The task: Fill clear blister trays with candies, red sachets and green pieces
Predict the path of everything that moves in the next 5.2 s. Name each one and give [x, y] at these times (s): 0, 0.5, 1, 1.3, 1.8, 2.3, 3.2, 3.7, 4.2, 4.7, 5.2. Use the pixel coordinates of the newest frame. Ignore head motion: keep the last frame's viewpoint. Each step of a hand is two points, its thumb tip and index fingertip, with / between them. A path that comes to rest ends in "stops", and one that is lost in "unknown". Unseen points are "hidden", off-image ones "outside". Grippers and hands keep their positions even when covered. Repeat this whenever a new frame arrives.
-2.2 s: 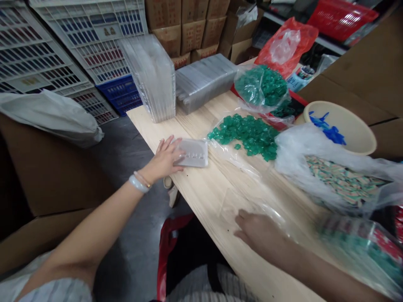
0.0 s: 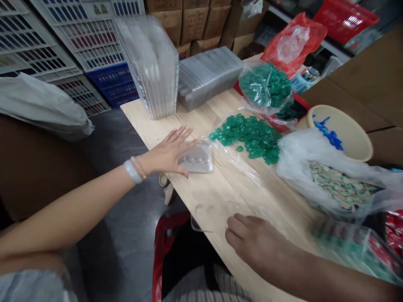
clear blister tray: [217, 216] [222, 203] [222, 203] [222, 203] [222, 203] [222, 203] [222, 203] [222, 203] [222, 203] hidden hidden
clear blister tray: hidden hidden hidden [189, 155] [191, 155] [189, 152] [215, 185] stops
clear blister tray: hidden hidden hidden hidden hidden hidden [189, 153] [189, 153] [188, 153] [292, 214] [284, 220]
left hand: [187, 173]/[195, 142] [184, 170]/[192, 152] [185, 168]/[193, 151] [185, 168]/[194, 151] [185, 169]/[194, 151] [184, 166]/[184, 130] [187, 165]/[195, 147] [187, 165]/[195, 147] [185, 168]/[195, 147] [209, 206]/[217, 188] [242, 277]/[257, 262]
right hand: [234, 232]/[230, 235] [194, 168]/[194, 169] [195, 167]/[195, 170] [194, 168]/[196, 169] [195, 167]/[193, 167] [209, 159]/[206, 162] [193, 165]/[192, 166] [194, 164]/[194, 167] [191, 166]/[190, 168] [300, 227]/[299, 236] [301, 237]/[290, 232]

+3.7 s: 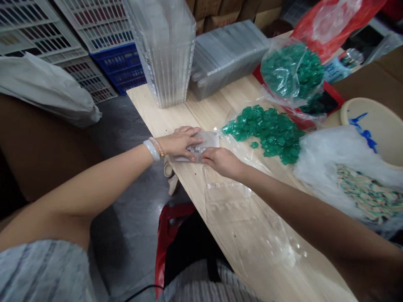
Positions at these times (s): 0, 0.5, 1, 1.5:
clear blister tray: [198, 146] [197, 146] [322, 228] [298, 226]
left hand: [195, 159]/[205, 141] [193, 163]/[205, 140] [217, 205]/[228, 187] [249, 281]/[265, 266]
right hand: [203, 159]/[202, 162] [200, 161]/[198, 163] [330, 244]/[327, 254] [317, 246]/[304, 238]

